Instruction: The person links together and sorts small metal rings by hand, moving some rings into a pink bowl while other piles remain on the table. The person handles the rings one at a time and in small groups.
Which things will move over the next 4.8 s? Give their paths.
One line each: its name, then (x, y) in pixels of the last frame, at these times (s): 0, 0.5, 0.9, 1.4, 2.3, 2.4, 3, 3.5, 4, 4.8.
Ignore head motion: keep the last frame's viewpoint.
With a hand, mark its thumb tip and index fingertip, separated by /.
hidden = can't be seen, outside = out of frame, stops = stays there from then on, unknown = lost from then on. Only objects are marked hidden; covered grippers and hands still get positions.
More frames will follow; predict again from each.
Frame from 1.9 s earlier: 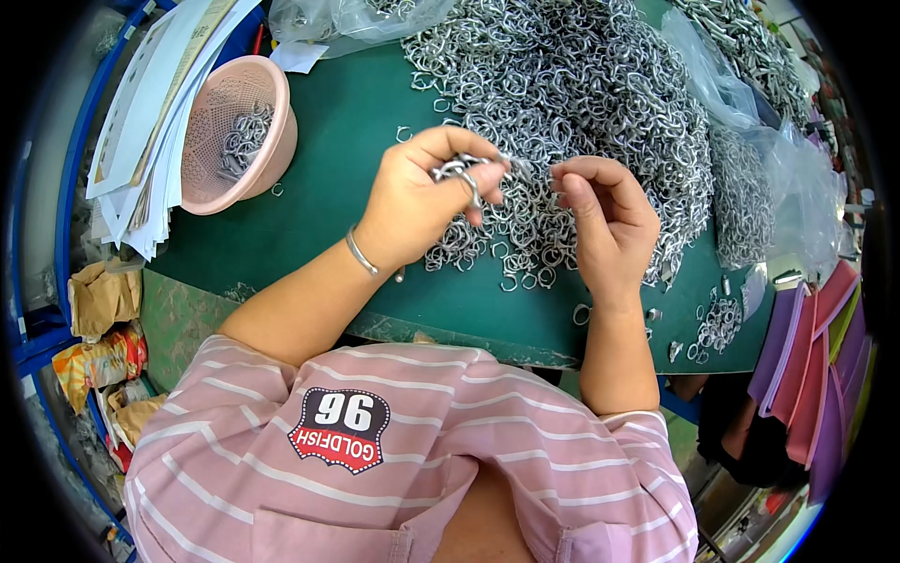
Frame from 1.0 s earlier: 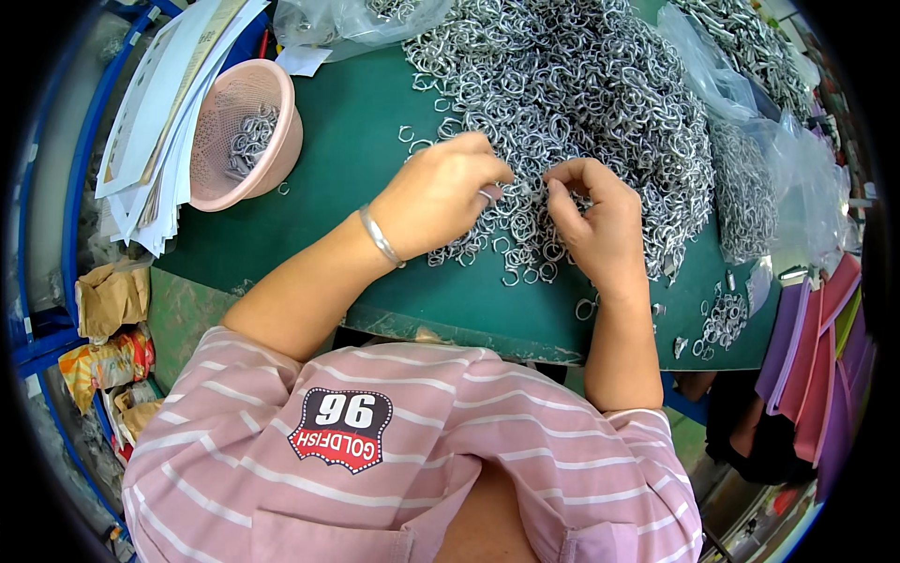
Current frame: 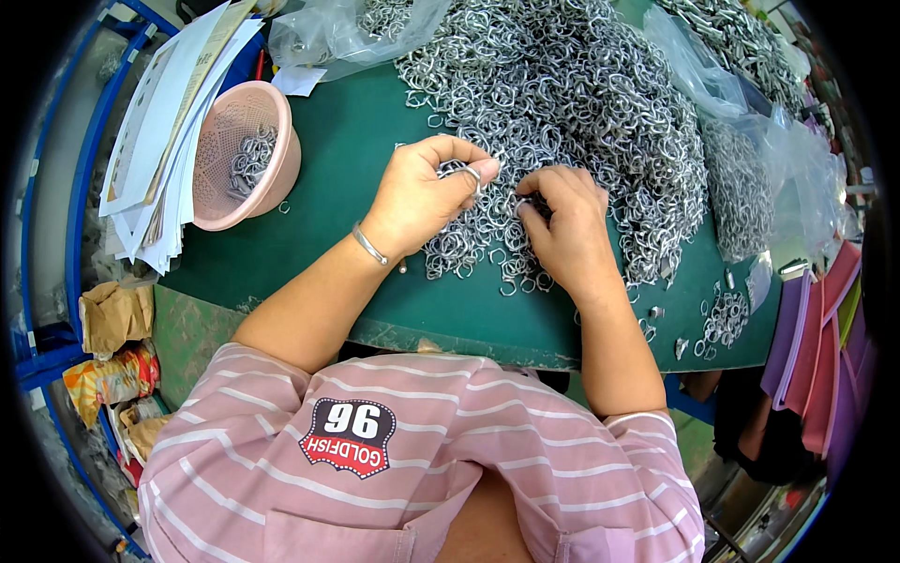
bunch of silver metal rings: (461, 173) (475, 204) (467, 189) (473, 208) (475, 200) (461, 190) (438, 172) (437, 176) (438, 181) (425, 168)
small silver metal ring: hidden (520, 205) (536, 201) (531, 211) (554, 190) (561, 187) hidden hidden hidden hidden
left hand: (495, 167)/(488, 166) (506, 180)/(503, 196) (504, 195)/(508, 178) (510, 226)/(511, 203) (488, 194)/(502, 180) (475, 178)/(494, 162) (444, 141)/(473, 131) (444, 157)/(456, 148) (443, 165)/(459, 153) (418, 129)/(445, 147)
right hand: (528, 205)/(527, 200) (524, 201)/(518, 179) (535, 196)/(519, 186) (526, 203)/(518, 194) (545, 188)/(529, 173) (558, 193)/(548, 159) (530, 237)/(525, 220) (528, 235)/(519, 225) (525, 222)/(531, 205) (520, 208)/(505, 193)

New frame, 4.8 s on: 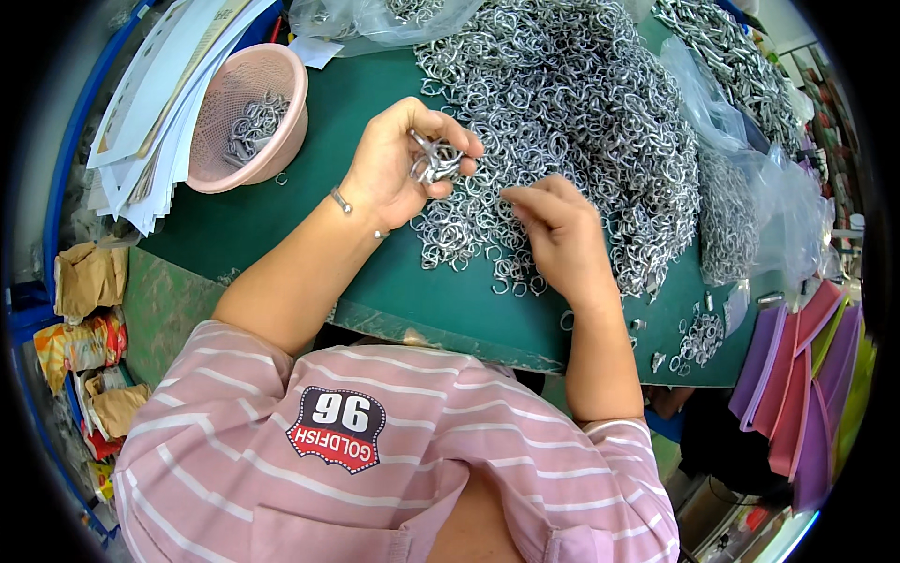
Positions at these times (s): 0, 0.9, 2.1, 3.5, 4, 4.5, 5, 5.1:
bunch of silver metal rings: (435, 158) (457, 179) (453, 201) (567, 209) hidden hidden hidden hidden
small silver metal ring: hidden (560, 210) (520, 199) hidden hidden hidden hidden hidden
left hand: (434, 117)/(458, 139) (477, 187)/(472, 175) (498, 175)/(500, 178) (603, 214)/(611, 182) (441, 140)/(446, 132) (446, 228)/(449, 206) (509, 211)/(515, 197) (510, 211)/(510, 200)
right hand: (521, 209)/(508, 193) (548, 198)/(537, 190) (522, 206)/(518, 201) (591, 172)/(568, 161) (803, 194)/(791, 198) (795, 215)/(803, 198) (580, 256)/(590, 253) (577, 252)/(586, 249)

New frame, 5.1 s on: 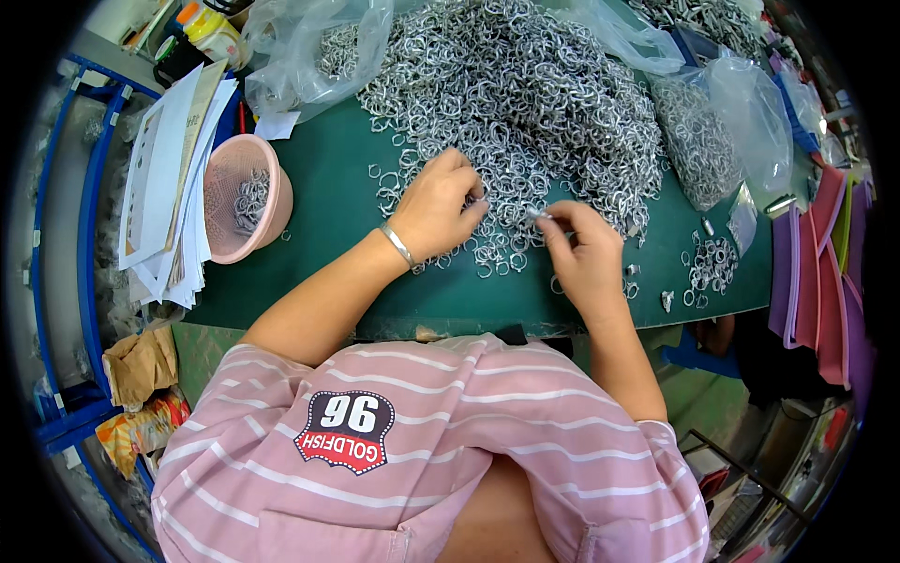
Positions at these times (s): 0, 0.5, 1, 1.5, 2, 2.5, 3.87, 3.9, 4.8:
left hand: (479, 204)/(474, 195) (457, 206)/(457, 191) (455, 215)/(452, 202) (458, 198)/(466, 183) (468, 210)/(472, 197) (483, 219)/(483, 193) (464, 200)/(462, 189) (465, 201)/(462, 189) (460, 181)/(483, 202)
right hand: (544, 222)/(551, 216) (541, 203)/(541, 197) (544, 207)/(537, 199) (531, 209)/(519, 195) (517, 212)/(520, 192) (509, 211)/(506, 196) (516, 203)/(505, 194) stops

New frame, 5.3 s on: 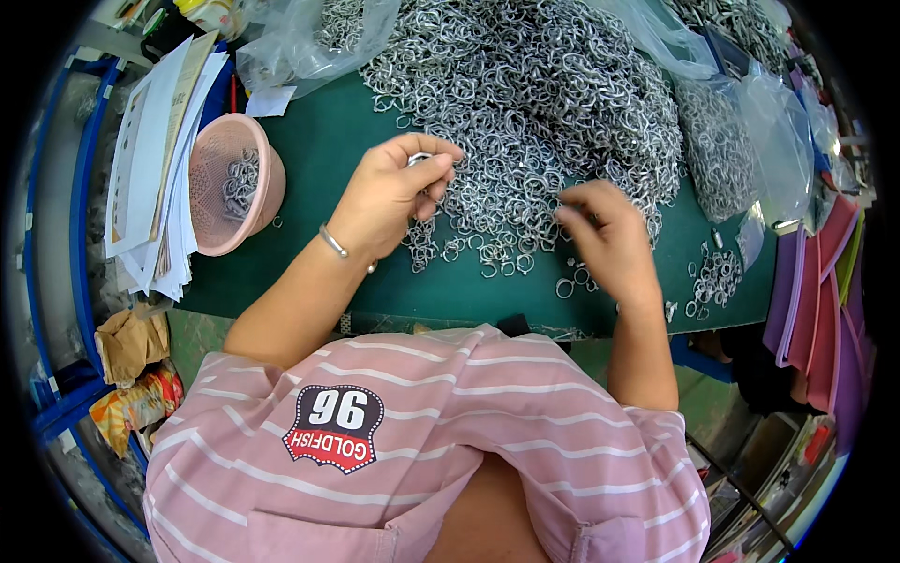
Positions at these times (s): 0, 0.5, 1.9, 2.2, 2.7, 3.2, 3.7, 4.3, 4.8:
bunch of silver metal rings: (420, 162) hidden (455, 182) (458, 185) (472, 212) (474, 206) (437, 201) (452, 195) (462, 191)
small silver metal ring: hidden (561, 216) (541, 203) (548, 206) (538, 211) (545, 219) (599, 213) hidden hidden
left hand: (454, 159)/(460, 163) (492, 178)/(494, 168) (484, 178)/(492, 178) (482, 175)/(494, 184) (493, 188)/(507, 190) (511, 221)/(513, 211) (448, 144)/(439, 193) (503, 214)/(514, 204) (496, 210)/(491, 195)
right hand: (568, 213)/(568, 200) (568, 211)/(561, 200) (546, 200)/(540, 187) (543, 200)/(546, 184) (535, 207)/(542, 184) (533, 211)/(532, 193) (603, 203)/(607, 175) (535, 232)/(540, 216) (537, 223)/(539, 207)

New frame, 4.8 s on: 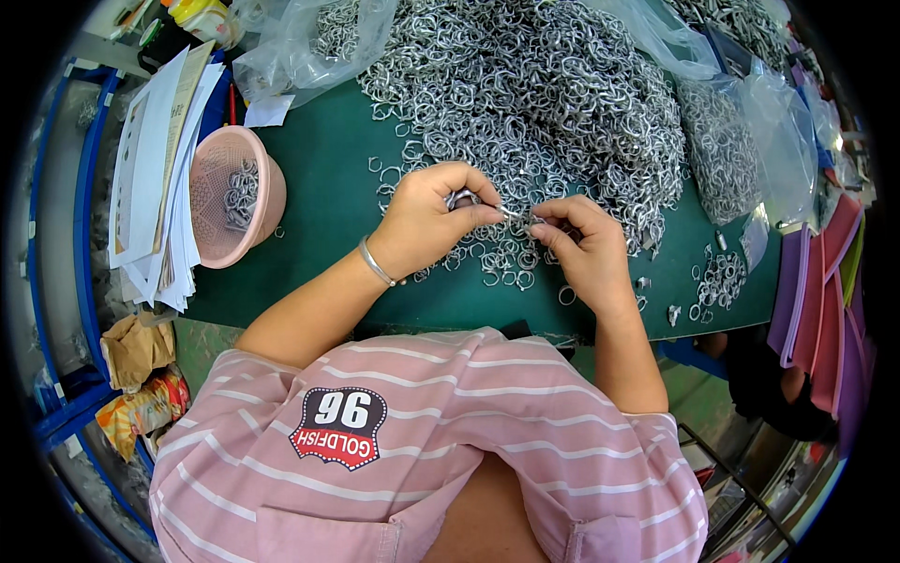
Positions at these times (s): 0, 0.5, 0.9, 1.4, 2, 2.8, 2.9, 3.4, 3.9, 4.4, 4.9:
bunch of silver metal rings: (463, 200) (457, 202) (446, 198) (441, 176) (436, 181) (429, 188) (427, 190) (418, 188) (410, 181) (435, 186) (458, 191)
small silver metal ring: hidden hidden hidden hidden (542, 152) (527, 180) (529, 179) (516, 183) hidden hidden hidden
left hand: (496, 218)/(491, 203) (494, 218)/(494, 206) (485, 206)/(482, 203) (484, 180)/(478, 172) (521, 164)/(519, 154) (472, 190)/(464, 147) (472, 190)/(463, 147) (459, 182)/(459, 154) (453, 182)/(453, 169) (523, 229)/(522, 219) (487, 189)/(486, 170)
right hand: (538, 230)/(541, 214) (552, 215)/(537, 211) (564, 224)/(544, 210) (559, 194)/(564, 182) (544, 157)/(546, 134) (531, 175)/(518, 162) (532, 170)/(519, 159) (517, 185)/(531, 152) (537, 209)/(543, 196) (586, 169)/(581, 151) (543, 226)/(544, 207)

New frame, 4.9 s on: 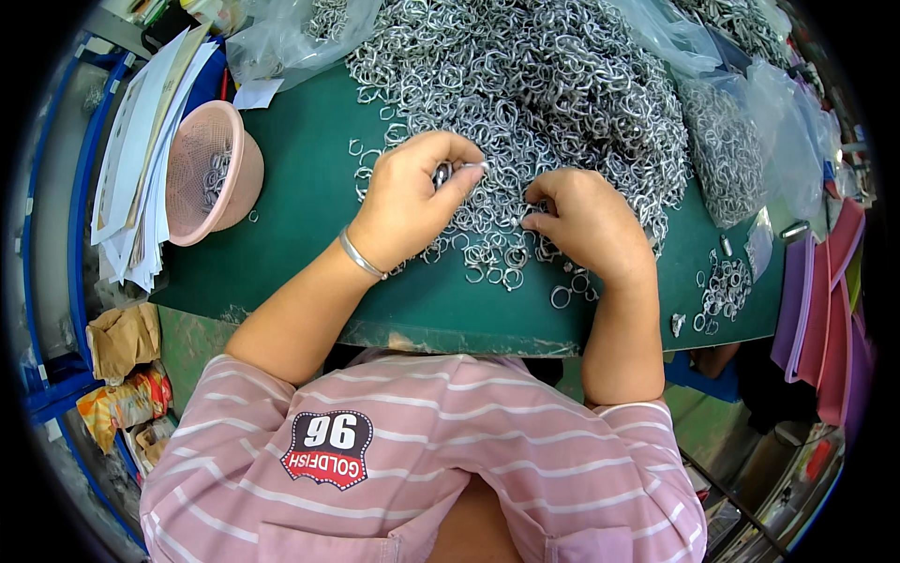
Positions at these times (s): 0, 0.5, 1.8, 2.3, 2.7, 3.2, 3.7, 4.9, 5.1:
bunch of silver metal rings: (443, 175) (432, 173) (457, 169) (435, 197) (396, 208) (468, 244) (453, 233) (424, 206) (426, 210)
left hand: (475, 173)/(474, 153) (478, 180)/(469, 152) (500, 182)/(495, 166) (478, 200)/(478, 186) (404, 159)/(437, 160) (496, 264)/(506, 239) (484, 243)/(481, 233) (465, 217)/(460, 209) (466, 221)/(465, 209)
right hand: (536, 221)/(538, 201) (523, 181)/(527, 167) (528, 178)/(525, 166) (553, 185)/(554, 176) (580, 252)/(584, 245) (523, 266)/(528, 256) (518, 259)/(531, 246) (566, 220)/(565, 212) (566, 216)/(568, 206)

